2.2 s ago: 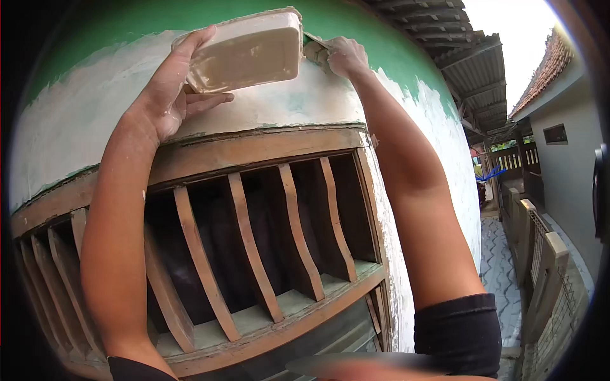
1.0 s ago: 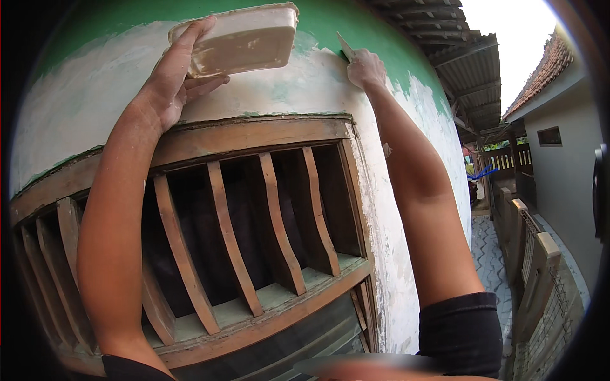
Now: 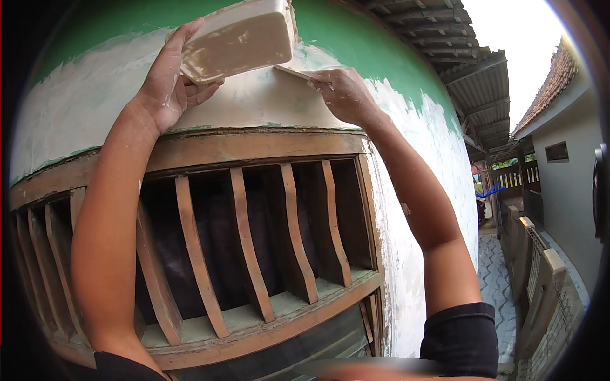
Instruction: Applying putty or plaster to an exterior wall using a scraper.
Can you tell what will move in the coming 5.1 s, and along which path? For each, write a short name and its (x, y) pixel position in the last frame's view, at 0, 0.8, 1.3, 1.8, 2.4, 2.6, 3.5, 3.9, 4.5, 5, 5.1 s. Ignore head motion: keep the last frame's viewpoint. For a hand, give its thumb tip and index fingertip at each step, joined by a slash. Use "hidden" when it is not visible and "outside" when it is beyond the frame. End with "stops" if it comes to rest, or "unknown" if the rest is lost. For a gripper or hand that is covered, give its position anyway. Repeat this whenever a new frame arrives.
white rectangular plastic putty tub: (238, 40) (249, 42) (242, 42) (240, 47) (244, 48) (250, 46) (294, 130) (375, 316) outside outside outside
wide putty-covered scraper with red edge: (299, 73) (346, 48) (323, 63) (307, 91) (321, 99) (363, 77) (379, 122) (442, 266) (457, 360) outside outside
left hand: (202, 20)/(215, 43) (219, 13)/(228, 33) (208, 15)/(220, 35) (209, 18)/(217, 39) (221, 18)/(218, 40) (225, 21)/(220, 43) (245, 109)/(248, 113) (333, 315)/(331, 290) (373, 373)/(390, 367) outside/(402, 379) outside
right hand: (316, 84)/(308, 76) (359, 56)/(353, 51) (346, 73)/(337, 70) (327, 100)/(319, 93) (341, 110)/(335, 104) (376, 87)/(370, 85) (389, 137)/(387, 130) (451, 271)/(441, 271) (464, 363)/(459, 361) outside outside

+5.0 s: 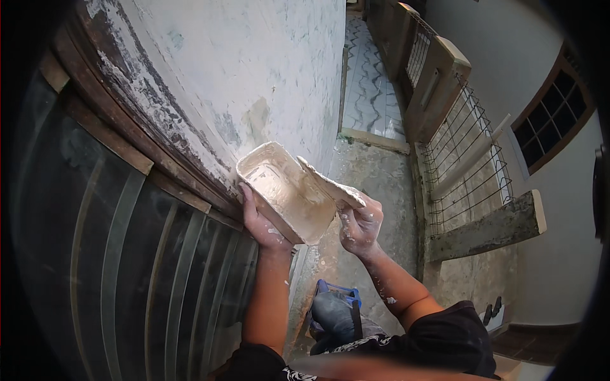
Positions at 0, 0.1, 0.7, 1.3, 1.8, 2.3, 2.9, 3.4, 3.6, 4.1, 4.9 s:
white rectangular plastic putty tub: (286, 193) (285, 200) (278, 304) (288, 297) (324, 256) (359, 279) (356, 296) (308, 315) (306, 315) (300, 314) (290, 312)
wide putty-covered scraper with red edge: (331, 185) (322, 196) (315, 298) (328, 291) (383, 225) (370, 242) (383, 247) (300, 212) (275, 218) (286, 199) (274, 236)
left hand: (239, 184)/(261, 160) (241, 194)/(262, 171) (238, 303)/(255, 282) (252, 299)/(267, 280) (298, 269)/(303, 243) (352, 295)/(330, 271) (338, 317)/(332, 291) (300, 342)/(285, 321) unknown
right hand: (341, 196)/(335, 188) (331, 212)/(326, 202) (321, 306)/(316, 301) (343, 298)/(335, 295) (390, 221)/(382, 210) (377, 241)/(372, 225) (391, 249)/(380, 239) (302, 220)/(303, 217) (280, 231)/(274, 220) (291, 214)/(287, 207) (285, 247)/(275, 238)

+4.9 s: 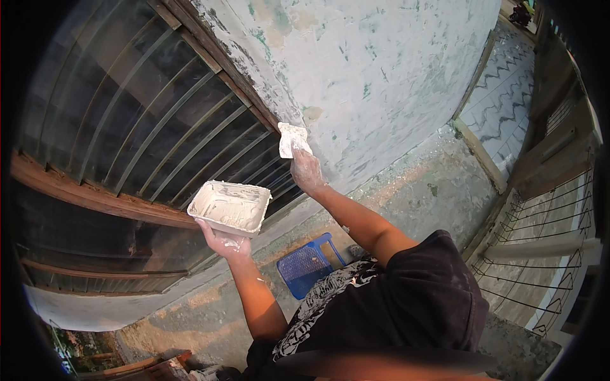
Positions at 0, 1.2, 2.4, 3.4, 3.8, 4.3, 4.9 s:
white rectangular plastic putty tub: (229, 208) (237, 206) (217, 230) (205, 226) (202, 223) (230, 217) (288, 212)
wide putty-covered scraper with red edge: (294, 140) (328, 109) (252, 183) (269, 184) (275, 193) (276, 179) (315, 169)
left hand: (197, 221)/(207, 199) (202, 219)/(213, 195) (187, 245)/(193, 220) (171, 247)/(175, 216) (177, 246)/(175, 215) (215, 227)/(207, 197) (248, 204)/(269, 181)
right hand: (296, 158)/(292, 141) (322, 116)/(326, 115) (262, 191)/(260, 190) (279, 191)/(273, 187) (276, 189)/(271, 176) (278, 187)/(278, 171) (322, 188)/(313, 177)

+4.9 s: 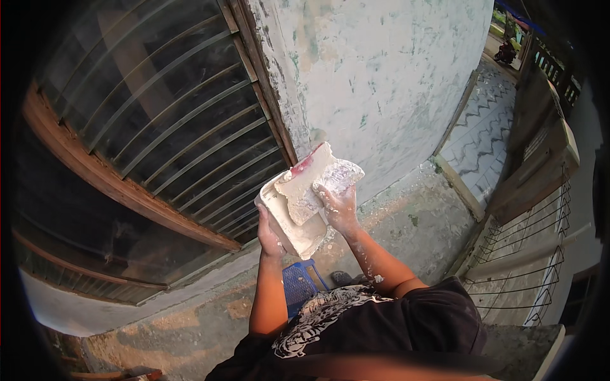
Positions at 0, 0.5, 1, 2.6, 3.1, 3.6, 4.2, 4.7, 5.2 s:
white rectangular plastic putty tub: (292, 217) (298, 207) (289, 201) (289, 179) (272, 186) (254, 217) (238, 222) (285, 184) (310, 163)
wide putty-covered scraper with red edge: (318, 181) (386, 151) (345, 98) (395, 97) (317, 104) (276, 89) (299, 72) (336, 144) (355, 163)
left hand: (257, 206)/(276, 189) (263, 201)/(267, 176) (258, 213)/(247, 192) (263, 189)/(249, 170) (244, 198)/(230, 178) (227, 238)/(211, 220) (209, 242)/(208, 222) (246, 193)/(257, 170) (266, 164)/(283, 141)
right hand: (322, 198)/(317, 187) (391, 153)/(390, 143) (342, 112)/(344, 95) (387, 106)/(390, 100) (326, 119)/(321, 102) (277, 111)/(269, 95) (300, 91)/(301, 88) (341, 148)/(336, 148) (363, 172)/(356, 165)

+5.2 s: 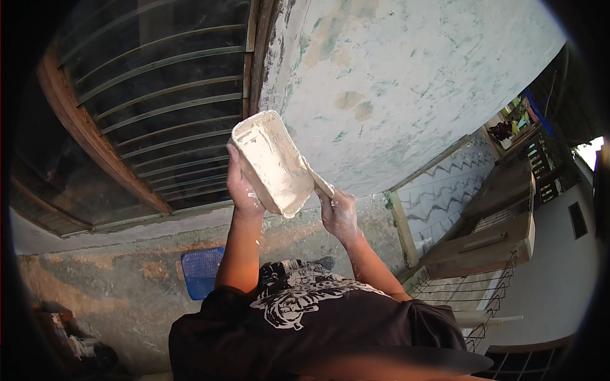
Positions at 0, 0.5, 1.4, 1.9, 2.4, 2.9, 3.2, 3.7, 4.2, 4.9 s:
white rectangular plastic putty tub: (272, 163) (274, 167) (237, 173) (288, 173) (337, 169) (319, 152) (312, 152) (333, 142) (335, 133) (339, 120)
wide putty-covered scraper with red edge: (318, 179) (329, 196) (310, 188) (329, 178) (405, 162) (413, 99) (395, 117) (389, 109) (406, 93) (395, 113)
left hand: (226, 147)/(253, 128) (228, 164)/(245, 130) (194, 185)/(207, 144) (263, 170)/(273, 139) (309, 148)/(325, 141) (294, 145)/(295, 131) (293, 146)/(294, 132) (317, 134)/(314, 119) unknown
right hand: (322, 192)/(318, 182) (328, 190)/(309, 189) (324, 186)/(318, 174) (330, 180)/(331, 169) (404, 168)/(403, 163) (403, 111)/(411, 102) (394, 130)/(400, 113) (380, 121)/(387, 104) (398, 109)/(406, 94) (392, 123)/(395, 110)

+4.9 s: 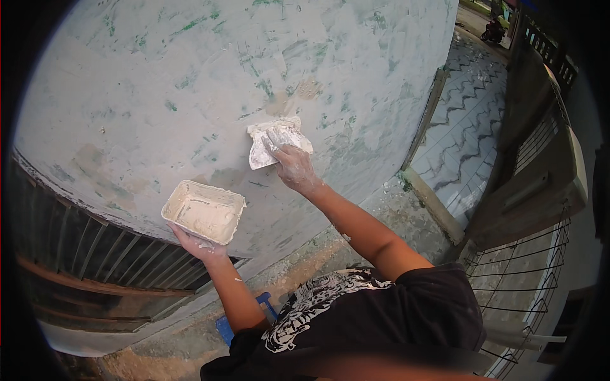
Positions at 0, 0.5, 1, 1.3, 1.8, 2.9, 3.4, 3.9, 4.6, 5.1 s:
white rectangular plastic putty tub: (203, 211) (211, 212) (234, 195) (249, 187) (259, 180) (262, 177) (244, 175) (260, 192) (290, 212) (251, 204)
wide putty-covered scraper with red edge: (277, 141) (308, 93) (299, 150) (305, 166) (334, 156) (312, 185) (318, 188) (327, 181) (333, 169) (315, 216)
left hand: (170, 223)/(182, 198) (176, 218)/(189, 194) (184, 199)/(208, 172) (198, 188)/(225, 162) (206, 180)/(230, 154) (209, 176)/(234, 148) (188, 189)/(210, 152) (227, 227)/(220, 170) (248, 210)/(262, 176) (226, 232)/(230, 163)
right hand: (283, 154)/(272, 139) (306, 107)/(309, 97) (306, 143)/(300, 139) (311, 169)/(305, 165) (338, 157)/(332, 154) (319, 192)/(314, 183) (320, 186)/(317, 185) (340, 171)/(334, 165) (340, 172)/(340, 166) (315, 207)/(320, 186)

